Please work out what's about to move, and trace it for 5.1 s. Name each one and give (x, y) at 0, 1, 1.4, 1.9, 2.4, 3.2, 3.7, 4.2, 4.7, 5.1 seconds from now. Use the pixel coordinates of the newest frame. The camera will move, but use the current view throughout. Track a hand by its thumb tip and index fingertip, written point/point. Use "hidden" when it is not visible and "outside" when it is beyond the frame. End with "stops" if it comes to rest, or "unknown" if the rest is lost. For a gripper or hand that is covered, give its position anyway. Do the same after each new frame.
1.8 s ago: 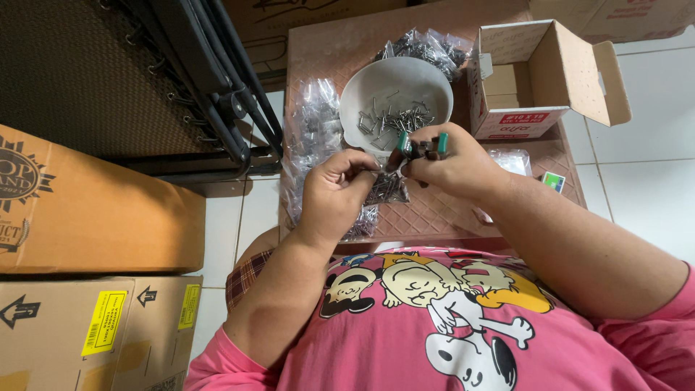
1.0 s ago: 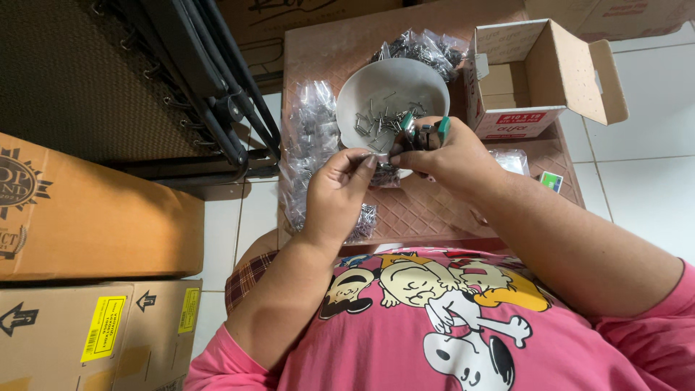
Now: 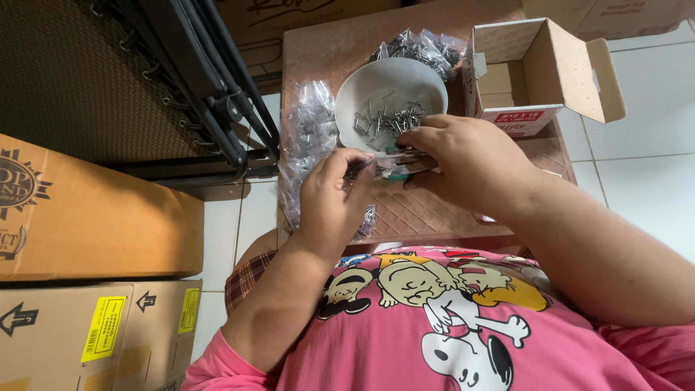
green and metal stapler: (406, 164) (398, 180) (397, 183) (400, 181) (399, 178) (398, 165) (431, 5) (432, 18) (421, 16) (412, 59)
small clear bag of nails: (364, 172) (380, 182) (378, 186) (383, 186) (379, 183) (374, 173) (415, 26) (422, 40) hidden hidden
left hand: (370, 164)/(369, 160) (381, 181)/(387, 175) (387, 200)/(392, 170) (381, 198)/(390, 172) (382, 194)/(391, 165) (381, 170)/(380, 161) (371, 168)/(372, 159) (357, 166)/(361, 161) (344, 208)/(347, 204) (350, 204)/(362, 198)
right hand: (414, 183)/(407, 143) (408, 195)/(414, 177) (412, 194)/(412, 180) (412, 194)/(416, 179) (413, 191)/(416, 174) (407, 181)/(408, 168) (431, 25)/(436, 16) (445, 35)/(444, 40) (433, 32)/(433, 39) (406, 80)/(406, 74)

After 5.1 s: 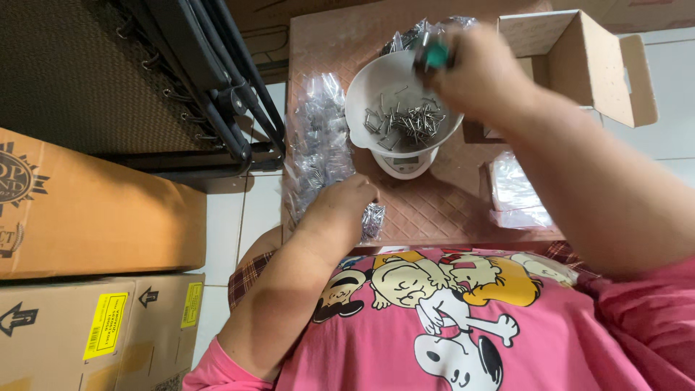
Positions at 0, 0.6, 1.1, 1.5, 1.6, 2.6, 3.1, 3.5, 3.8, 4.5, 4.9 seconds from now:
green and metal stapler: (433, 54) (394, 188) (431, 158) (464, 153) (463, 153) (464, 180) (451, 177) (456, 169) (458, 171) (456, 159) (447, 162)
small clear bag of nails: (370, 220) (381, 219) (393, 184) (400, 186) (399, 181) (410, 202) (408, 206) (410, 210) (411, 209) (417, 203) (419, 208)
left hand: (361, 208)/(373, 201) (370, 204)/(386, 211) (395, 187)/(359, 136) (381, 172)/(393, 172) (389, 167)/(403, 161) (395, 178)/(408, 163) (399, 178)/(411, 165) (405, 184)/(412, 162) (398, 186)/(400, 163) (411, 199)/(419, 194) (410, 185)/(405, 169)
right hand: (426, 78)/(426, 71) (379, 210)/(385, 200) (399, 181)/(401, 161) (414, 167)/(428, 144) (413, 170)/(427, 146) (421, 174)/(426, 170) (416, 189)/(418, 181) (414, 182)/(419, 168) (414, 180)/(418, 171) (415, 176)/(424, 163) (419, 183)/(423, 166)

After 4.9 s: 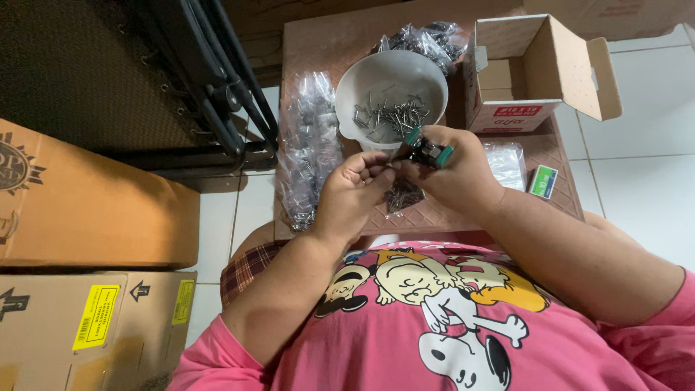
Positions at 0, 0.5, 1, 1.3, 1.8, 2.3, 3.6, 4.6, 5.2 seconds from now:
green and metal stapler: (427, 149) (423, 156) (429, 150) (428, 148) (432, 148) (425, 148) (424, 143) (408, 172) (406, 175)
small clear bag of nails: (402, 193) (399, 198) (397, 200) (396, 191) (392, 192) (390, 194) (360, 163) (381, 176) (387, 179)
left hand: (392, 170)/(388, 155) (388, 175)/(389, 165) (384, 172)/(389, 162) (393, 170)/(392, 162) (380, 176)/(387, 169) (378, 179)/(388, 172) (370, 157)/(373, 155) (387, 176)/(393, 165) (391, 192)/(395, 164)
right hand: (401, 169)/(404, 152) (396, 174)/(400, 159) (399, 176)/(403, 159) (398, 175)/(399, 145) (404, 171)/(401, 161) (405, 167)/(412, 159) (427, 175)/(430, 140) (418, 186)/(408, 167) (421, 185)/(414, 169)

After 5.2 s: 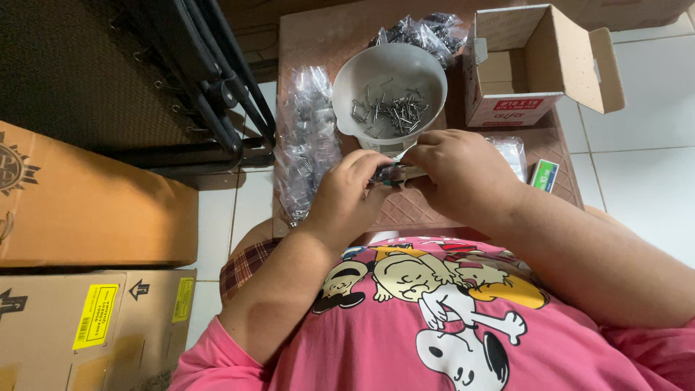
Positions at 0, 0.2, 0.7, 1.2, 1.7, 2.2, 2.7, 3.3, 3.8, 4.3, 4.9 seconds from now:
green and metal stapler: (404, 171) (404, 172) (403, 174) (407, 169) (413, 169) (414, 138) outside (412, 29) outside (357, 198) (357, 192)
small clear bag of nails: (384, 175) (384, 176) (383, 178) (380, 175) (379, 173) (386, 153) (405, 14) (402, 26) hidden hidden hidden
left hand: (389, 188)/(393, 160) (390, 188)/(393, 162) (394, 190)/(394, 166) (393, 189)/(394, 154) (387, 176)/(390, 166) (384, 166)/(383, 147) (369, 196)/(359, 184) (318, 200)/(324, 191) (313, 205)/(326, 205) (334, 201)/(334, 203) (331, 198)/(326, 199)
right hand: (420, 181)/(412, 165) (420, 185)/(414, 168) (420, 182)/(416, 170) (425, 179)/(419, 154) (423, 185)/(419, 160) (422, 150)/(424, 141) (415, 5)/(431, 13) (435, 32)/(429, 31) (420, 12)/(397, 6) (351, 217)/(350, 202) (351, 210)/(353, 200)

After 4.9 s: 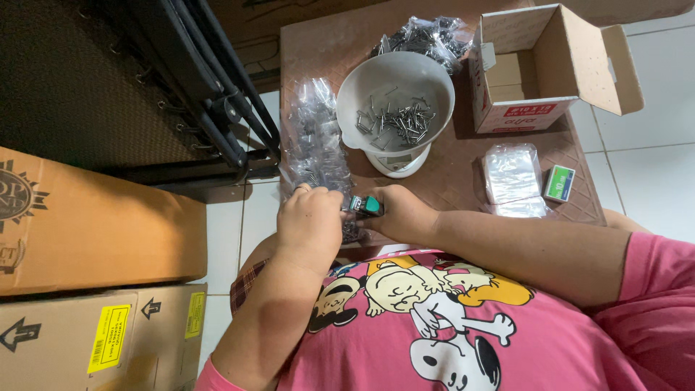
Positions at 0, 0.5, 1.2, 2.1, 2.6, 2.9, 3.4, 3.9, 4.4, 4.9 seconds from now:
green and metal stapler: (367, 205) (380, 180) (420, 147) (426, 169) (421, 158) (422, 159) (423, 157) (426, 156) (426, 155) (419, 163)
small clear bag of nails: (350, 226) (356, 210) (377, 187) (387, 191) (390, 202) (389, 202) (391, 201) (398, 199) (397, 197) (395, 206)
left hand: (340, 213)/(336, 213) (344, 204)/(337, 198) (367, 170)/(376, 169) (367, 173)/(379, 163) (378, 171)/(387, 160) (379, 173)/(388, 158) (384, 177)/(383, 157) (386, 190)/(386, 178) (380, 183)/(377, 168) (383, 184)/(382, 173)
right hand: (361, 224)/(362, 213) (363, 197)/(364, 189) (385, 170)/(394, 150) (394, 170)/(397, 165) (392, 176)/(395, 161) (385, 181)/(393, 166) (388, 180)/(394, 160) (391, 178)/(397, 163) (396, 178)/(403, 157) (395, 182)/(397, 167)

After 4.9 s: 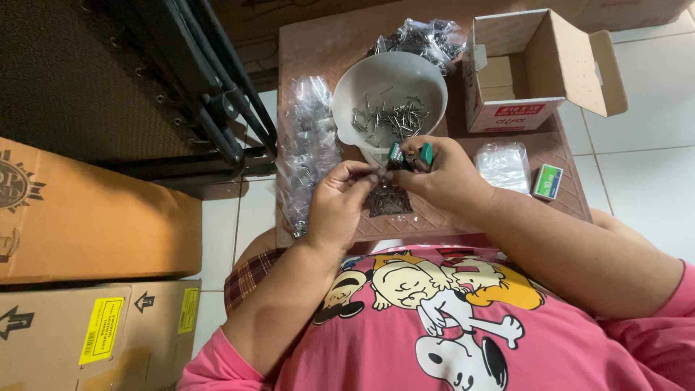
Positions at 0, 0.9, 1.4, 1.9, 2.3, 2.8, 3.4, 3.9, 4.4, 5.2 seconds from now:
green and metal stapler: (410, 157) (418, 160) (419, 154) (420, 158) (421, 153) (415, 159) (413, 158) (411, 166) (409, 163) (402, 189)
small clear bag of nails: (388, 199) (391, 206) (390, 196) (385, 196) (386, 195) (385, 199) (379, 184) (380, 185) (370, 183) (382, 189)
left hand: (376, 177)/(375, 167) (378, 182)/(385, 178) (381, 177)/(381, 170) (376, 179)/(375, 171) (371, 183)/(380, 181) (367, 190)/(375, 179) (380, 174)/(381, 167) (381, 182)/(384, 173) (369, 177)/(372, 169) (387, 193)/(390, 183)
right hand: (387, 176)/(390, 161) (386, 186)/(390, 168) (386, 177)/(392, 155) (386, 180)/(388, 163) (398, 174)/(400, 166) (390, 183)/(391, 168) (394, 179)/(397, 163) (394, 183)/(410, 174) (404, 181)/(404, 140) (403, 208)/(400, 187)

